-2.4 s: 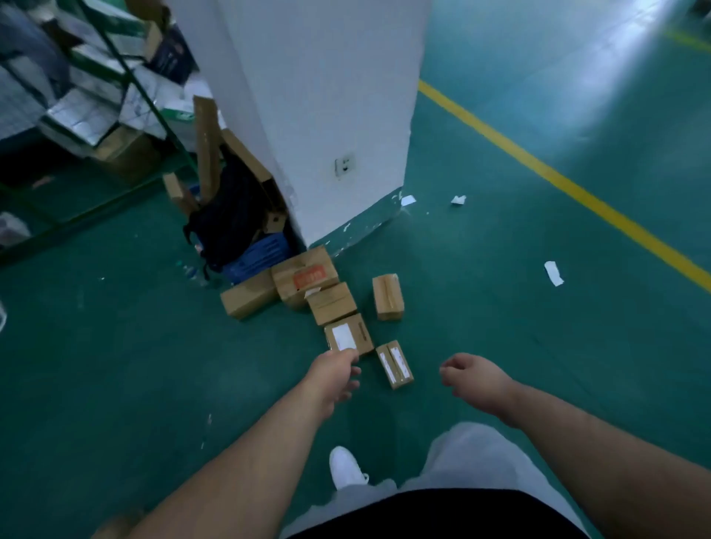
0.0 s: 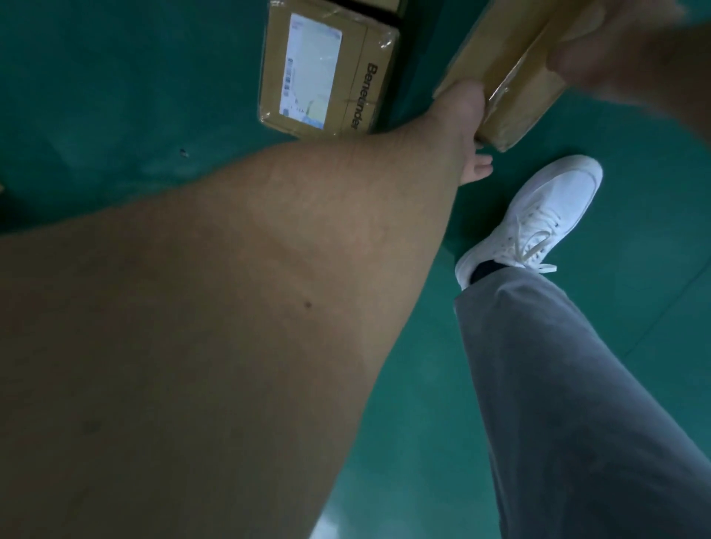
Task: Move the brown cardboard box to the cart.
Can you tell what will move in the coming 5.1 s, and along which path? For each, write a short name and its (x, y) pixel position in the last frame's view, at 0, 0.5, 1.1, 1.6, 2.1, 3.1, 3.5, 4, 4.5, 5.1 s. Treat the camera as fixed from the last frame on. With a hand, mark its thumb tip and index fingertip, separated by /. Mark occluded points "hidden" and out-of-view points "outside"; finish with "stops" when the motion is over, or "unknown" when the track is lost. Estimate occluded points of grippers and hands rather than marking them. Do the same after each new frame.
brown cardboard box with white label: hidden (515, 140) hidden hidden outside outside outside outside outside outside

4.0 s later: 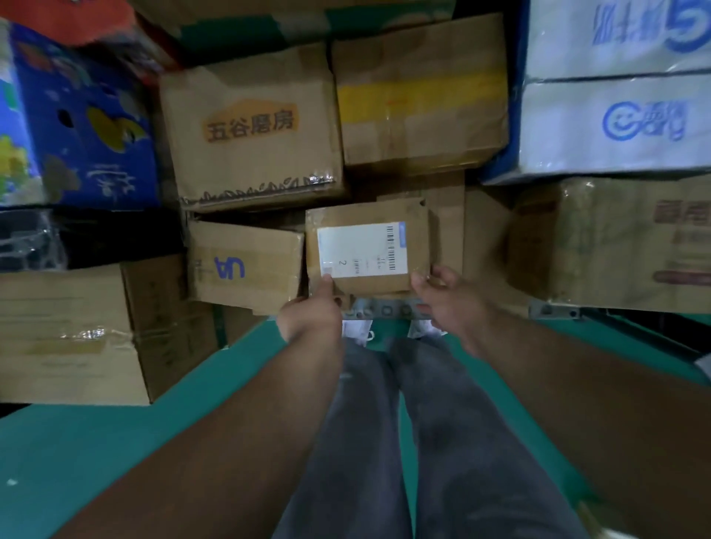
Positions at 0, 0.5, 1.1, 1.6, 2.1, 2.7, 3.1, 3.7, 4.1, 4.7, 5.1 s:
brown cardboard box with white label: (368, 247) (378, 231) stops
brown Beneunder cardboard box: (694, 517) (694, 517) (694, 517) (694, 517) (694, 517) (694, 517) (694, 517) (694, 517) (687, 517) (679, 535) (680, 533)
left hand: (326, 266)/(325, 297) (313, 298)/(318, 304) outside outside outside outside outside outside (688, 520)/(672, 492) (691, 527)/(676, 498) (684, 531)/(660, 498)
right hand: (412, 275)/(409, 273) (406, 278)/(417, 267) outside outside outside outside outside outside (639, 536)/outside outside outside

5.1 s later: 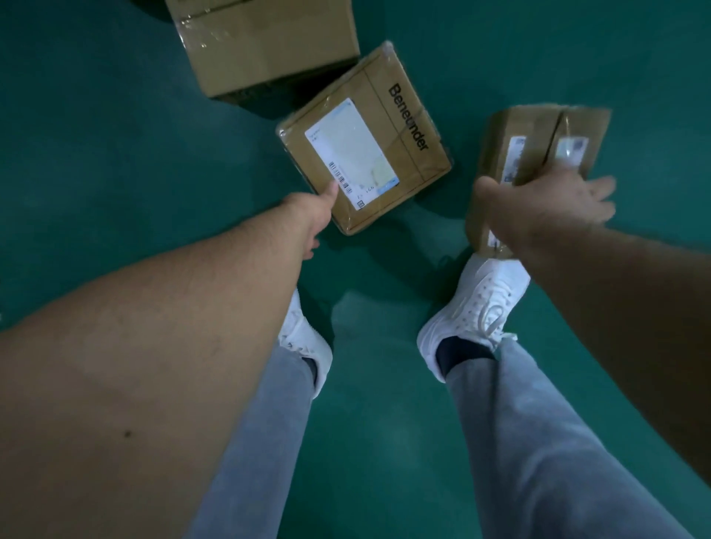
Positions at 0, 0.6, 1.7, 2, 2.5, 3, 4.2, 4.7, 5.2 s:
brown Beneunder cardboard box: (364, 139) (364, 192) hidden hidden hidden outside outside outside outside
small brown box with two label strips: (537, 172) (495, 217) hidden hidden hidden outside outside outside outside
left hand: (341, 176)/(318, 210) (346, 190)/(317, 200) unknown
right hand: (488, 185)/(531, 194) (461, 239)/(503, 233) unknown

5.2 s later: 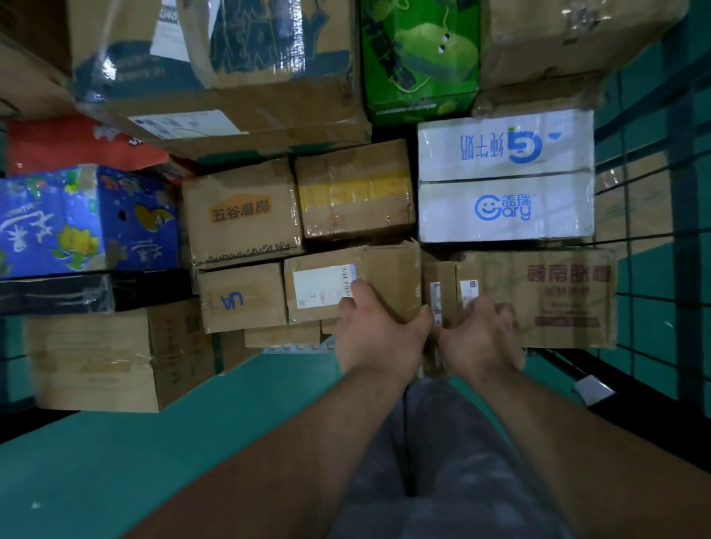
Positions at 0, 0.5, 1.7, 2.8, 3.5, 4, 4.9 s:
brown Beneunder cardboard box: (393, 283) (410, 298) (389, 270) (381, 291) stops
small brown box with two label strips: (450, 302) hidden (428, 297) (434, 296) (424, 284) stops
left hand: (426, 305)/(373, 291) (394, 275)/(391, 276) (329, 325)/(301, 277) (296, 297)/(316, 305) (372, 365)/(375, 374) outside outside
right hand: (423, 317)/(467, 314) (442, 283)/(447, 279) (352, 296)/(392, 246) (429, 318)/(421, 326) (439, 407)/(432, 415) outside outside

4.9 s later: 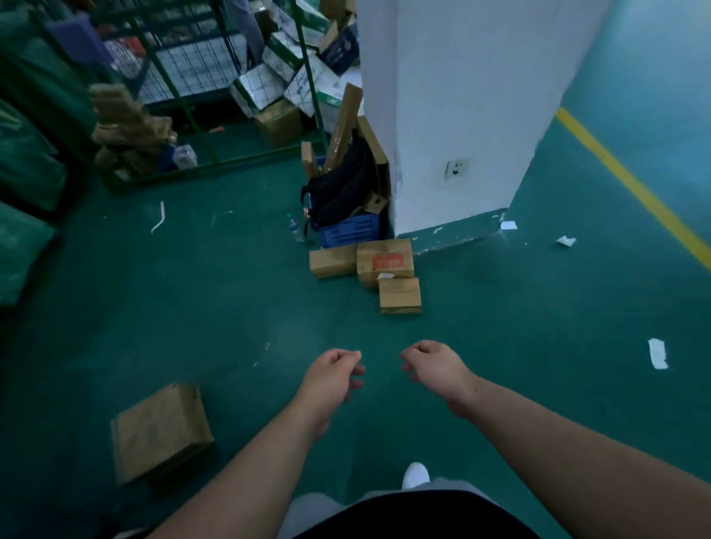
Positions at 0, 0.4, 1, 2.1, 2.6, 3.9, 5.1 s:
brown cardboard box with green print: (400, 295) (400, 295) (400, 295) (399, 291) (389, 255) outside outside
left hand: (356, 354)/(361, 362) (341, 283)/(345, 290) (358, 229)/(359, 237) (387, 299)/(383, 301) (369, 244)/(366, 258) outside outside
right hand: (408, 354)/(404, 363) (401, 285)/(397, 294) (437, 237)/(437, 248) (417, 302)/(418, 307) (409, 237)/(406, 237) outside outside

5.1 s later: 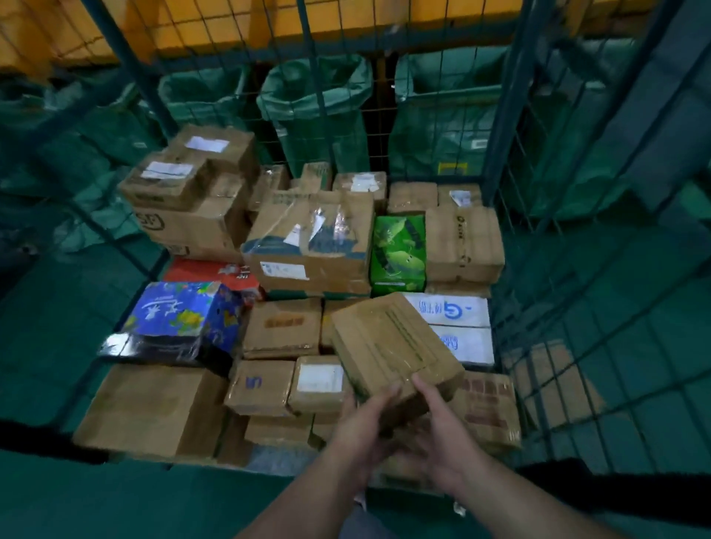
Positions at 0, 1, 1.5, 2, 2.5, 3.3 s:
brown cardboard box with green print: (394, 353) (399, 217) (392, 213) (392, 213) hidden hidden
left hand: (404, 386)/(389, 381) (330, 249)/(323, 255) (331, 248)/(322, 253) (426, 462)/(413, 464) outside outside
right hand: (407, 381)/(392, 396) (400, 228)/(397, 248) (392, 274)/(383, 290) (468, 485)/(458, 489) outside unknown

